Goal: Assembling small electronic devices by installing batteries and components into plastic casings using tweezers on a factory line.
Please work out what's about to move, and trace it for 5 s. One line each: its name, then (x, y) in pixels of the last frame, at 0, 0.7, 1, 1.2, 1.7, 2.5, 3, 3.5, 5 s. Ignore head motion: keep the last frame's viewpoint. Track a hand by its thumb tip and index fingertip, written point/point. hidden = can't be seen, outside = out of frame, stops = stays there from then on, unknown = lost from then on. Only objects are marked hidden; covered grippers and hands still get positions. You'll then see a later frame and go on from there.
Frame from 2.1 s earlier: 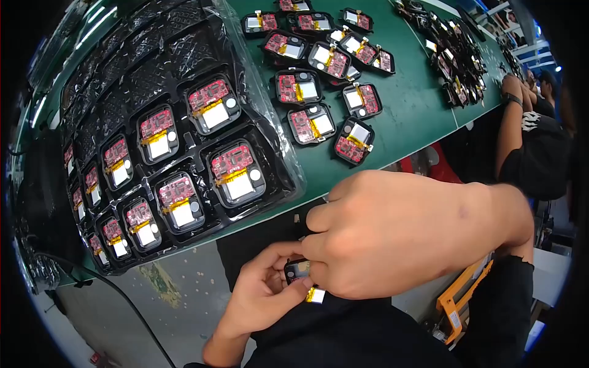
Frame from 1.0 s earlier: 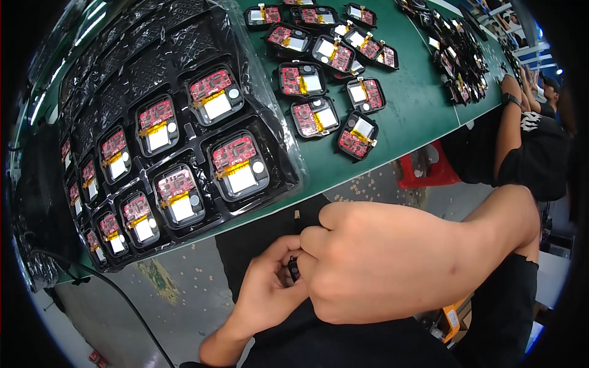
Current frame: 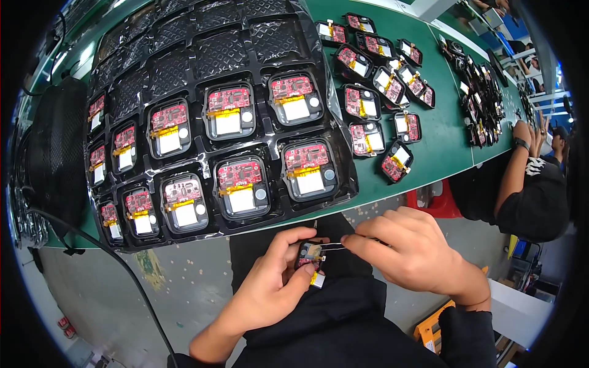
metal tweezers: (333, 247) (325, 248) (326, 256) (324, 248) (324, 251) (325, 250) (322, 257) hidden (338, 256)
left hand: (309, 267)/(312, 225) (302, 268)/(314, 234) (301, 267)/(315, 233) (298, 267)/(311, 233) (300, 271)/(314, 238) (300, 267)/(313, 233) (300, 275)/(315, 245) (297, 270)/(310, 230) (315, 266)/(313, 224)
right hand: (367, 254)/(355, 241) (363, 257)/(356, 245) (359, 258)/(358, 250) (360, 251)/(359, 242) (358, 254)/(363, 248) (358, 252)/(364, 247) (351, 257)/(357, 250) (398, 250)/(398, 244) (344, 249)/(334, 241)

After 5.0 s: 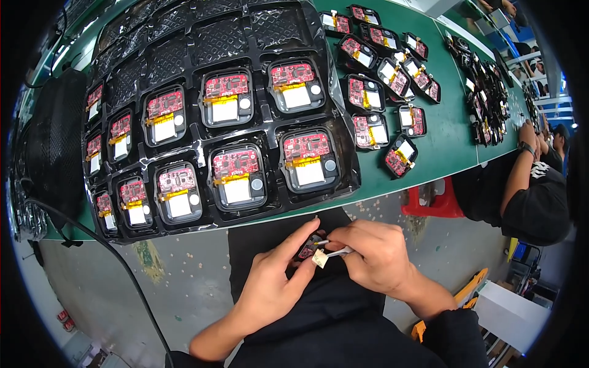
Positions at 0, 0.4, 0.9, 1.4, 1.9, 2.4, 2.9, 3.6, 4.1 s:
metal tweezers: (339, 252) (332, 249) (336, 240) (329, 251) (379, 211) (424, 167) (457, 128) hidden hidden
black casing with red circuit board and battery: (311, 247) (309, 249) (308, 249) (310, 255) (358, 263) (384, 164) (392, 60) stops
black casing with red circuit board and battery: hidden hidden hidden hidden hidden (480, 134) (452, 105) (441, 185) (406, 216)
left hand: (315, 262)/(314, 219) (314, 258)/(316, 220) (312, 260)/(306, 211) (310, 270)/(311, 218) (354, 277)/(372, 243) (414, 105)/(434, 65) (419, 213)/(446, 194) (406, 236)/(402, 189) (389, 229)/(390, 201)
right hand: (345, 245)/(335, 236) (336, 248)/(328, 239) (320, 248)/(319, 233) (323, 258)/(326, 252) (405, 220)/(391, 222) (478, 138)/(485, 128) (448, 124)/(452, 115) (429, 203)/(458, 170) (399, 237)/(422, 198)

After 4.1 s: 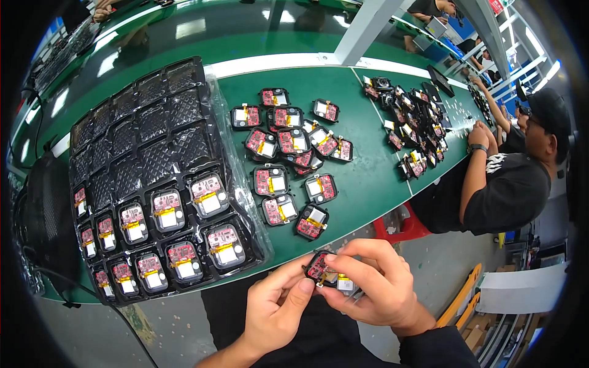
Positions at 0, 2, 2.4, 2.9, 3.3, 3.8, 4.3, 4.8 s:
metal tweezers: hidden hidden hidden (311, 295) (298, 297) (288, 302) (291, 305) (291, 307)
black casing with red circuit board and battery: (324, 269) (306, 287) (296, 287) (280, 298) (271, 300) (270, 307) (277, 302) (275, 304)
left hand: (310, 281)/(315, 256) (303, 290)/(307, 264) (292, 292)/(278, 264) (285, 306)/(276, 270) (279, 309)/(267, 273) (276, 310)/(276, 270) (280, 311)/(280, 271) (279, 311)/(280, 267)
right hand: (323, 285)/(326, 256) (307, 289)/(316, 272) (303, 299)/(315, 284) (327, 300)/(311, 281) (340, 298)/(321, 288) (328, 310)/(313, 294) (331, 315)/(341, 309) (331, 311)/(339, 303)

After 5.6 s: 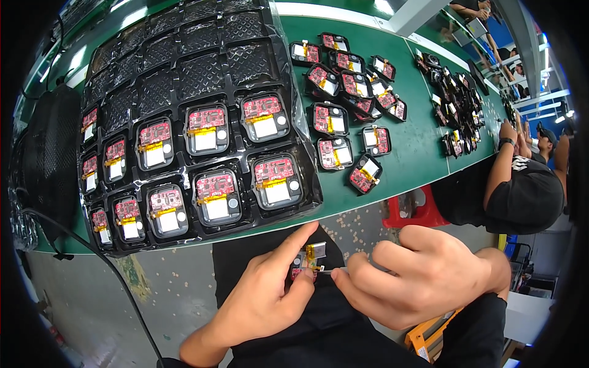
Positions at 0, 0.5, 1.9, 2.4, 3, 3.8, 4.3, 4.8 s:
metal tweezers: (327, 272) (324, 271) (326, 266) (332, 266) (345, 277) (318, 266) (308, 300) (327, 249)
black casing with red circuit board and battery: (305, 266) (302, 266) (302, 262) (308, 261) (297, 255) (299, 271) (301, 254) (299, 256)
left hand: (301, 275)/(312, 224) (303, 275)/(311, 228) (309, 268)/(303, 242) (317, 268)/(307, 240) (289, 258)/(280, 236) (309, 274)/(306, 246) (296, 266)/(304, 234) (299, 271)/(296, 235)
right hand: (369, 285)/(379, 273) (368, 286)/(383, 276) (361, 286)/(343, 267) (366, 290)/(348, 268) (356, 295)/(345, 275) (313, 272)/(312, 250) (327, 282)/(315, 275) (344, 259)/(339, 240)

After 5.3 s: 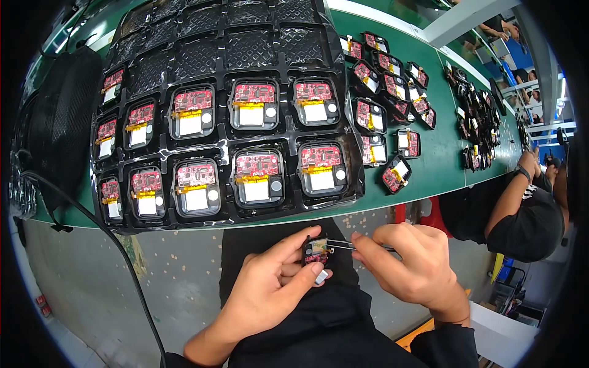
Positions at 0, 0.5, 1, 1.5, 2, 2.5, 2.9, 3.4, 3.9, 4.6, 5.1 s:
metal tweezers: (344, 245) (337, 254) (343, 245) (337, 252) (344, 249) (333, 251) (333, 251) (329, 256) (376, 234) (361, 247) (350, 256)
black casing with red circuit board and battery: (316, 251) (317, 256) (316, 254) (312, 260) (306, 258) (305, 258) (305, 258) (308, 263) (299, 249) (295, 238) (307, 247)
left hand: (313, 267)/(314, 231) (316, 272)/(317, 236) (318, 269)/(318, 233) (312, 277)/(313, 242) (308, 271)/(311, 237) (308, 273)/(309, 237) (308, 273)/(308, 237) (306, 278)/(309, 245) (293, 254)/(296, 222) (298, 244)/(291, 223) (307, 252)/(304, 234)
right hand: (364, 255)/(362, 237) (360, 258)/(357, 247) (366, 249)/(364, 239) (371, 256)/(361, 243) (368, 253)/(368, 241) (360, 253)/(358, 242) (358, 253)/(355, 241) (361, 257)/(358, 248) (402, 241)/(400, 236) (320, 256)/(324, 247) (327, 254)/(330, 244)

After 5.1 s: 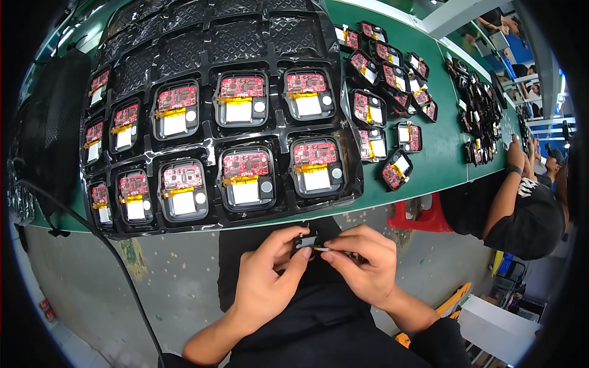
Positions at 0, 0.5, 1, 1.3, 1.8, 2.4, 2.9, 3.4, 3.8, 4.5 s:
metal tweezers: (350, 255) (342, 258) (342, 257) (339, 256) (335, 255) (329, 259) (431, 140) (443, 110) (448, 96) (453, 107)
black casing with red circuit board and battery: (306, 244) (309, 246) (309, 242) (310, 243) (306, 242) (318, 259) (384, 129) (353, 84) stops
black casing with red circuit board and battery: hidden hidden hidden hidden hidden (454, 69) (454, 69) (448, 72) (443, 90) (444, 100)
left hand: (306, 251)/(303, 232) (305, 253)/(306, 230) (310, 255)/(306, 224) (308, 255)/(306, 223) (305, 257)/(304, 223) (310, 274)/(316, 219) (319, 279)/(328, 243) (316, 264)/(327, 241) (321, 266)/(330, 244) (323, 265)/(331, 244)
right hand: (326, 253)/(329, 243) (322, 252)/(322, 241) (329, 243)/(326, 236) (322, 248)/(324, 241) (320, 247)/(318, 235) (327, 260)/(322, 250) (407, 129)/(421, 110) (445, 79)/(454, 75) (438, 97)/(449, 97) (441, 110)/(450, 111)

